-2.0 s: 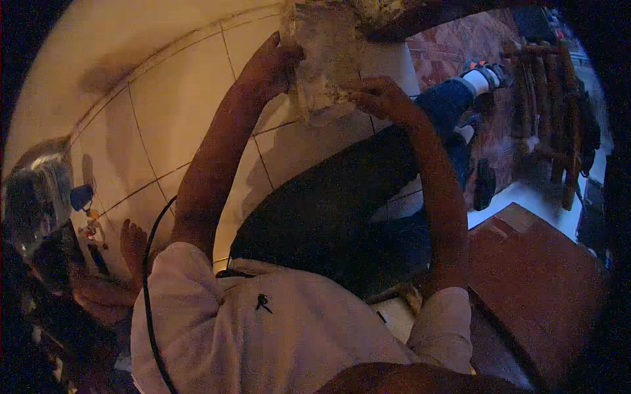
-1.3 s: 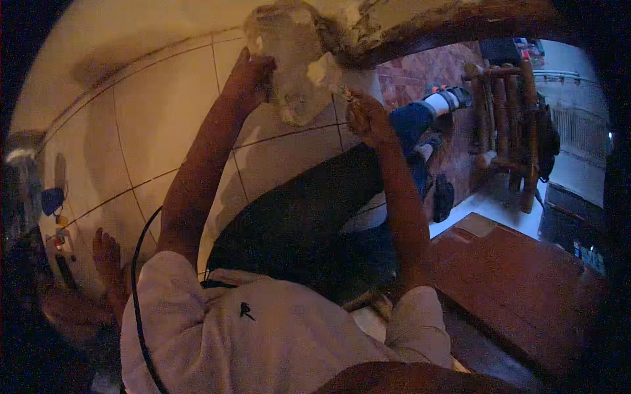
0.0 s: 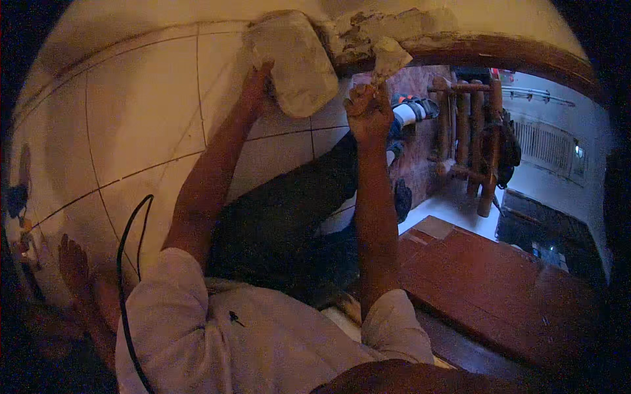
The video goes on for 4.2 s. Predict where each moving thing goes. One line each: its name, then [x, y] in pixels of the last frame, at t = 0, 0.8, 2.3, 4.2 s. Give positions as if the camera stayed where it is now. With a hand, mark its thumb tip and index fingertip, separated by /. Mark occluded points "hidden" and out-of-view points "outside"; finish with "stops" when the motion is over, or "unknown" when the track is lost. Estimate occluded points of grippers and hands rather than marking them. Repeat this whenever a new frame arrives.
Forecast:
rectangular plastic tub of putty: [293, 62] [312, 58] stops
putty knife: [382, 74] [392, 74] [384, 77] [353, 43]
left hand: [275, 64]/[276, 59] [302, 39]/[306, 45] [305, 39]/[312, 46] [304, 52]/[307, 53]
right hand: [387, 90]/[378, 88] [394, 92]/[385, 82] [393, 93]/[397, 83] [363, 52]/[363, 48]

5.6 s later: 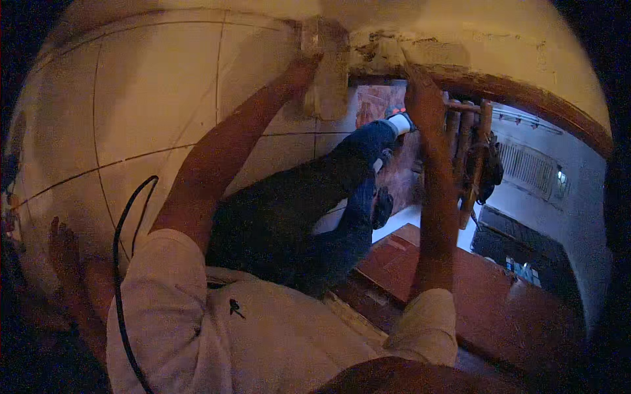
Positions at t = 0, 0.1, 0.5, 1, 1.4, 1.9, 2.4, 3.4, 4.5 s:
rectangular plastic tub of putty: [326, 67] [326, 67] [324, 70] [325, 71] [322, 71] [324, 70] [321, 70] [321, 61] [313, 75]
putty knife: [407, 64] [408, 68] [383, 83] [373, 83] [374, 81] [373, 79] [340, 94] [346, 137] [328, 131]
left hand: [323, 54]/[323, 58] [324, 54]/[323, 61] [316, 63]/[305, 61] [314, 67]/[307, 57] [309, 60]/[297, 57] [318, 60]/[310, 57] [308, 62]/[305, 61] [283, 50]/[297, 43] [301, 66]/[286, 56]
right hand: [408, 85]/[411, 70] [408, 90]/[413, 80] [378, 103]/[380, 96] [367, 104]/[370, 99] [366, 101]/[369, 95] [364, 99]/[369, 93] [338, 113]/[340, 101] [344, 160]/[348, 148] [335, 147]/[331, 127]

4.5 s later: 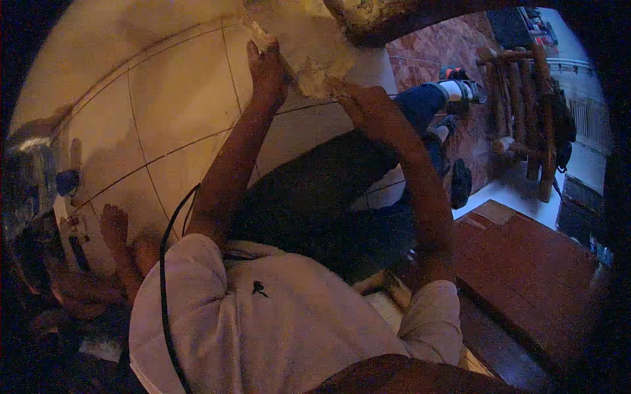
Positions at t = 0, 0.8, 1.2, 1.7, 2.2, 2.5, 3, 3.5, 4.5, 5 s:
rectangular plastic tub of putty: [301, 41] [297, 49] [298, 54] [316, 40] [325, 36] [325, 35] [330, 30] [333, 29] stops
putty knife: [333, 88] [331, 90] [338, 83] [355, 73] [364, 69] [377, 58] [397, 44] [406, 34] [391, 10] [396, 18]
left hand: [280, 37]/[271, 35] [278, 49]/[266, 49] [272, 50]/[263, 51] [290, 41]/[296, 39] [303, 31]/[296, 36] [307, 28]/[304, 28] [306, 18]/[304, 26] [312, 17]/[320, 26] [319, 18]/[334, 26] [319, 17]/[338, 26]
right hand: [345, 103]/[336, 83] [343, 101]/[337, 92] [346, 95]/[343, 83] [365, 90]/[363, 78] [365, 90]/[368, 75] [391, 77]/[381, 64] [401, 66]/[397, 52] [411, 50]/[403, 41] [397, 31]/[393, 19] [405, 36]/[410, 37]

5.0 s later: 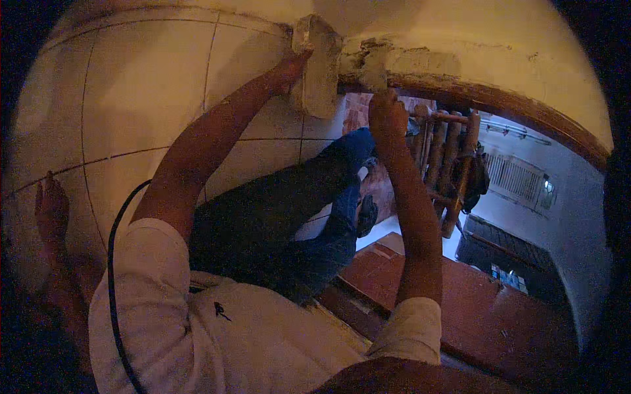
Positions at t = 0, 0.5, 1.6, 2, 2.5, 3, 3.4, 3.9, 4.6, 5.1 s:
rectangular plastic tub of putty: [317, 66] [318, 65] [310, 67] [296, 78] [339, 68] [287, 65] [295, 67] [281, 61] [248, 56] [292, 70]
putty knife: [379, 83] [376, 68] [348, 85] [347, 97] [346, 110] [345, 124] [342, 112] [331, 86] [288, 99] [330, 111]
left hand: [312, 52]/[319, 63] [313, 51]/[320, 62] [302, 61]/[300, 67] [281, 73]/[285, 77] [311, 59]/[321, 59] [270, 60]/[274, 57] [276, 58]/[274, 57] [255, 46]/[260, 46] [232, 65]/[226, 51] [264, 49]/[277, 45]
right hand: [379, 100]/[382, 102] [372, 86]/[374, 82] [342, 107]/[345, 102] [329, 133]/[332, 126] [361, 146]/[371, 140] [344, 139]/[346, 130] [344, 122]/[348, 115] [328, 97]/[335, 88] [296, 117]/[295, 101] [329, 124]/[328, 112]

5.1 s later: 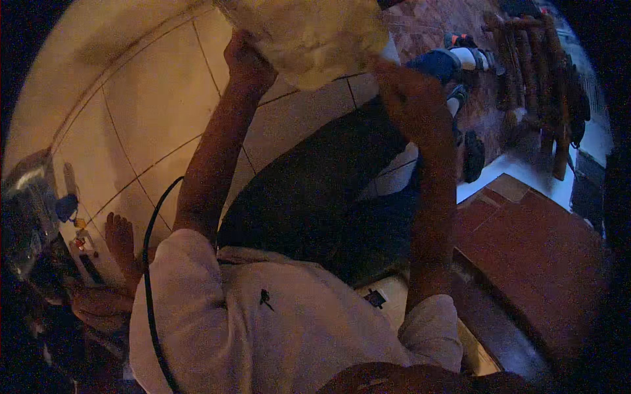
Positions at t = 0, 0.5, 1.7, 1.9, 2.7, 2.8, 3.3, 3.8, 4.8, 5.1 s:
rectangular plastic tub of putty: [301, 28] [305, 19] [294, 2] [289, 13] [295, 10] [292, 12] [295, 15] [287, 12] [295, 12] [297, 9]
putty knife: [371, 57] [328, 46] [321, 55] [337, 35] [325, 65] [340, 63] [362, 37] [321, 68] [329, 71] [339, 71]
left hand: [246, 25]/[265, 11] [254, 15]/[272, 11] [243, 26]/[262, 11] [244, 26]/[261, 11] [251, 24]/[260, 13] [250, 27]/[255, 16] [261, 31]/[259, 16] [251, 28]/[255, 14] [256, 18]/[261, 9] [252, 19]/[264, 10]
right hand: [376, 77]/[371, 60] [341, 62]/[326, 39] [317, 82]/[311, 69] [358, 66]/[348, 51] [348, 82]/[333, 63] [362, 79]/[348, 60] [371, 65]/[369, 57] [347, 88]/[326, 65] [343, 81]/[336, 64] [346, 92]/[335, 64]

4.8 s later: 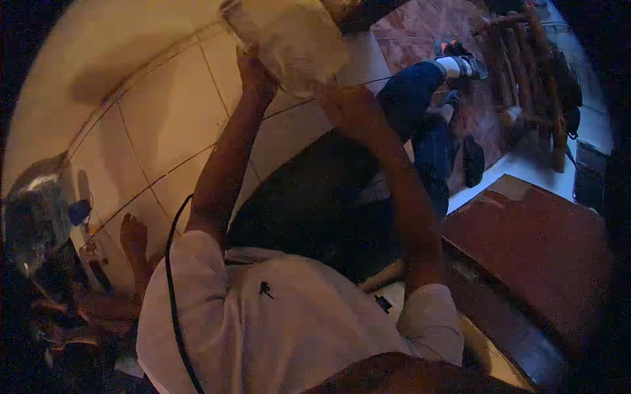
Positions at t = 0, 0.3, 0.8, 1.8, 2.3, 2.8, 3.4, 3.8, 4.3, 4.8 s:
rectangular plastic tub of putty: [288, 37] [289, 34] [287, 34] [297, 38] [288, 38] [283, 35] [289, 44] [290, 45] [297, 46] [295, 38]
putty knife: [317, 87] [325, 86] [318, 91] [345, 61] [354, 54] [318, 78] [349, 73] [328, 84] [321, 81] [306, 75]
right hand: [329, 94]/[324, 80] [331, 104]/[321, 80] [337, 109]/[323, 85] [354, 78]/[349, 63] [358, 69]/[358, 64] [338, 90]/[332, 80] [359, 79]/[351, 63] [341, 96]/[332, 77] [328, 93]/[324, 76] [315, 93]/[311, 68]

